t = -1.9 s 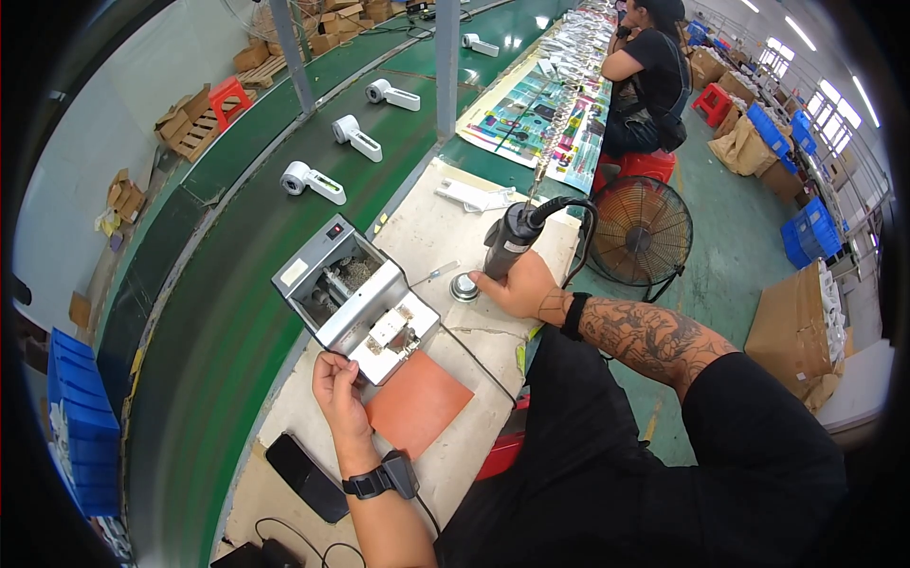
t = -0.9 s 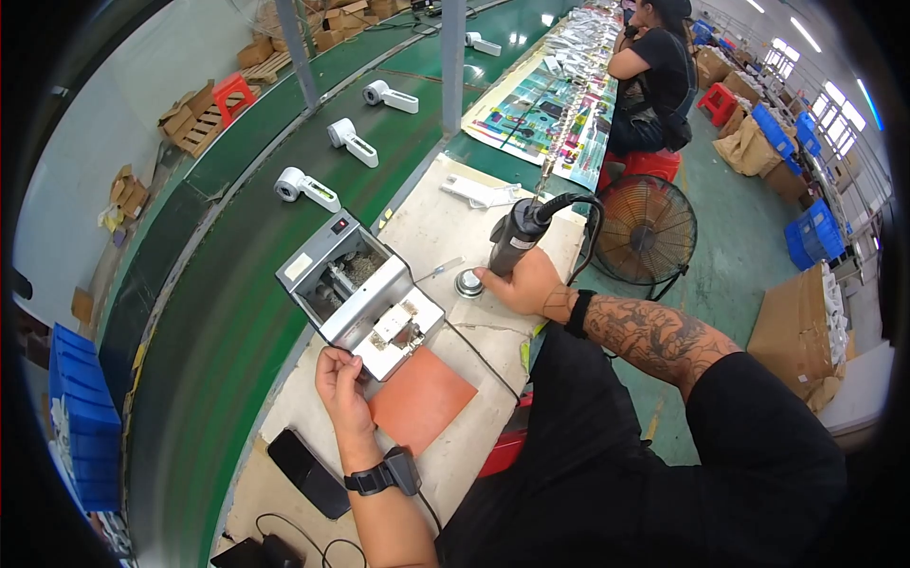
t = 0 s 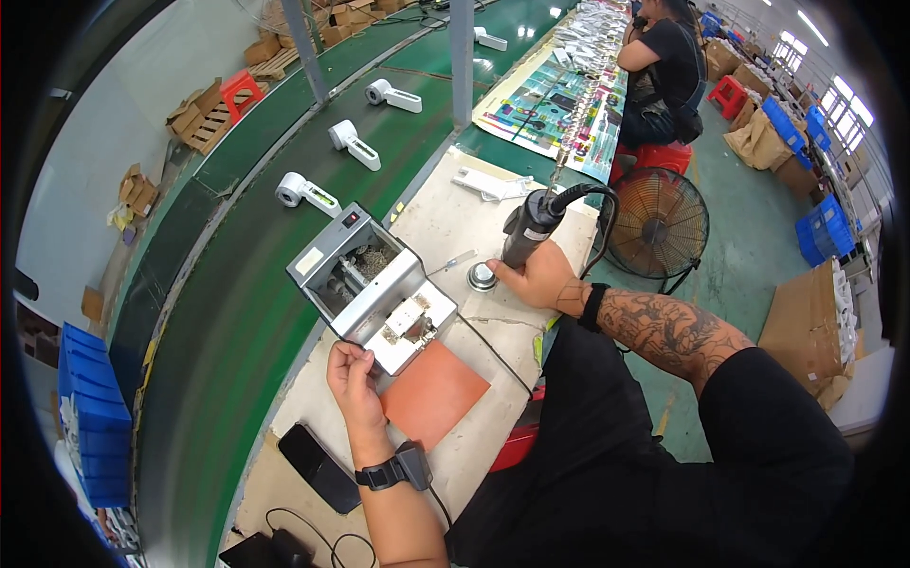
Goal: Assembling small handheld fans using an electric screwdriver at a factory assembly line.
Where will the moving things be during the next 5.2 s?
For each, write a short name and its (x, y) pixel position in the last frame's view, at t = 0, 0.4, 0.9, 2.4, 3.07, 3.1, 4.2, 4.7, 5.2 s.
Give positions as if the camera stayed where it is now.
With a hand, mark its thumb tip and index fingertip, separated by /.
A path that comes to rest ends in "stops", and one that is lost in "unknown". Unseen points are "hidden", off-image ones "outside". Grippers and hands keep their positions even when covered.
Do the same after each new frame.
black electric screwdriver: (530, 230) (529, 233) (514, 236) (584, 185) (462, 311) (453, 309) (446, 295) (440, 320) (438, 302)
white handheld fan: (307, 193) (307, 193) (307, 193) (414, 403) (450, 366) stops
right hand: (497, 268)/(514, 270) (497, 271)/(514, 271) (500, 269)/(516, 256) (508, 249)/(512, 206) (600, 264)/(415, 275) (586, 265)/(408, 275) (510, 290)/(416, 284) (479, 346)/(418, 310) (513, 309)/(404, 289)

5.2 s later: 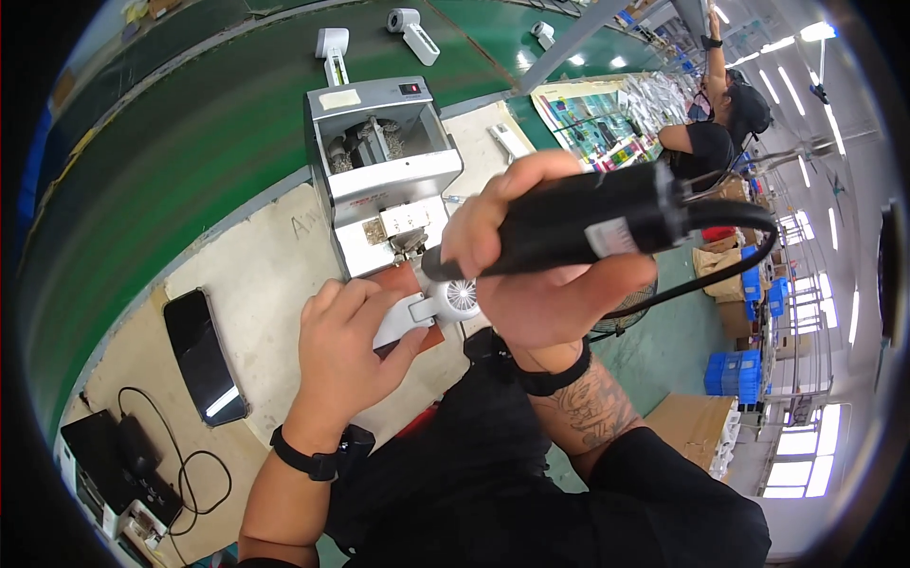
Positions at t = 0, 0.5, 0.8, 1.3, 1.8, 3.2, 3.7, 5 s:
black electric screwdriver: (562, 224) (567, 250) (574, 268) (553, 304) (742, 315) (655, 273) (579, 164) (534, 237)
white handheld fan: (427, 308) (418, 312) (422, 307) (419, 313) (355, 341) (150, 173) stops
white handheld fan: (333, 54) (333, 54) (333, 54) (333, 54) (333, 54) (305, 223) (460, 312) (439, 323)
left hand: (420, 338)/(405, 300) (417, 340)/(400, 304) (421, 339)/(406, 305) (417, 344)/(410, 306) (340, 392)/(317, 339) (243, 296)/(242, 252) (403, 325)/(405, 299) (419, 333)/(404, 299)
right hand: (676, 280)/(493, 187) (692, 298)/(518, 209) (685, 316)/(521, 239) (618, 372)/(494, 278) (814, 368)/(776, 274) (703, 305)/(630, 248) (667, 192)/(491, 124) (576, 265)/(466, 210)

